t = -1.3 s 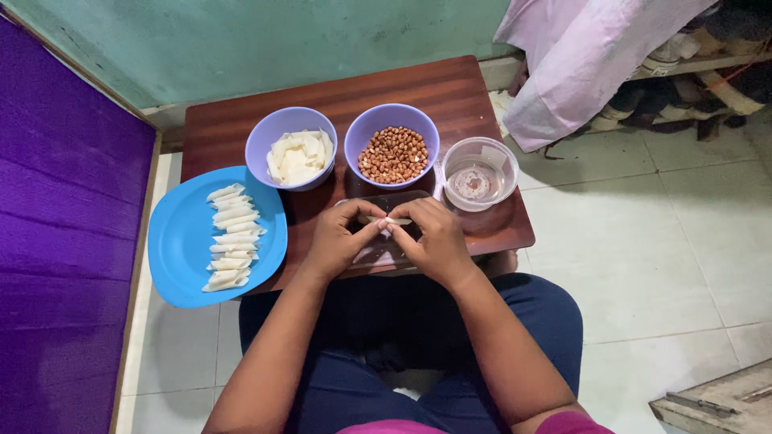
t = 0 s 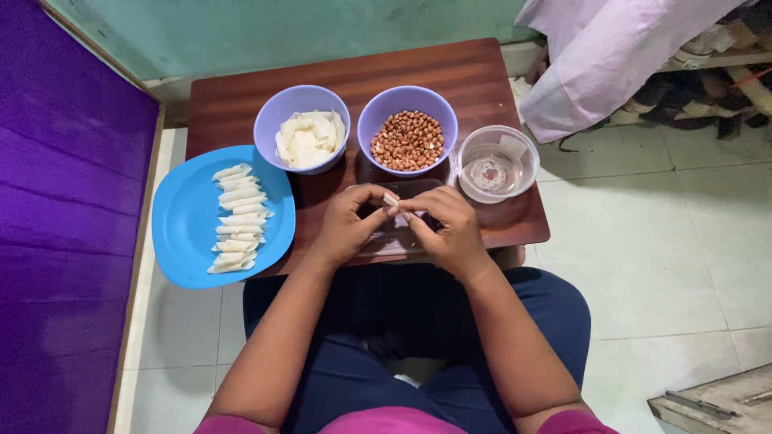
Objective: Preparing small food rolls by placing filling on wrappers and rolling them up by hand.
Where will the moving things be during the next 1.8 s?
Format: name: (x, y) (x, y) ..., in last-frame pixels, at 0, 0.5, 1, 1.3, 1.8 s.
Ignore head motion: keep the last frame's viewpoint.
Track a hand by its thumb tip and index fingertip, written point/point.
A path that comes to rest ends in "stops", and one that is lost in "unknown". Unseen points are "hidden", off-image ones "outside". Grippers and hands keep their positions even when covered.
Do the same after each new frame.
left hand: (399, 209)/(398, 197) (399, 207)/(395, 198) (394, 211)/(390, 200) (398, 213)/(395, 211) (403, 221)/(395, 223)
right hand: (403, 212)/(399, 205) (399, 213)/(394, 201) (397, 213)/(393, 198) (409, 211)/(404, 198) (421, 224)/(423, 202)

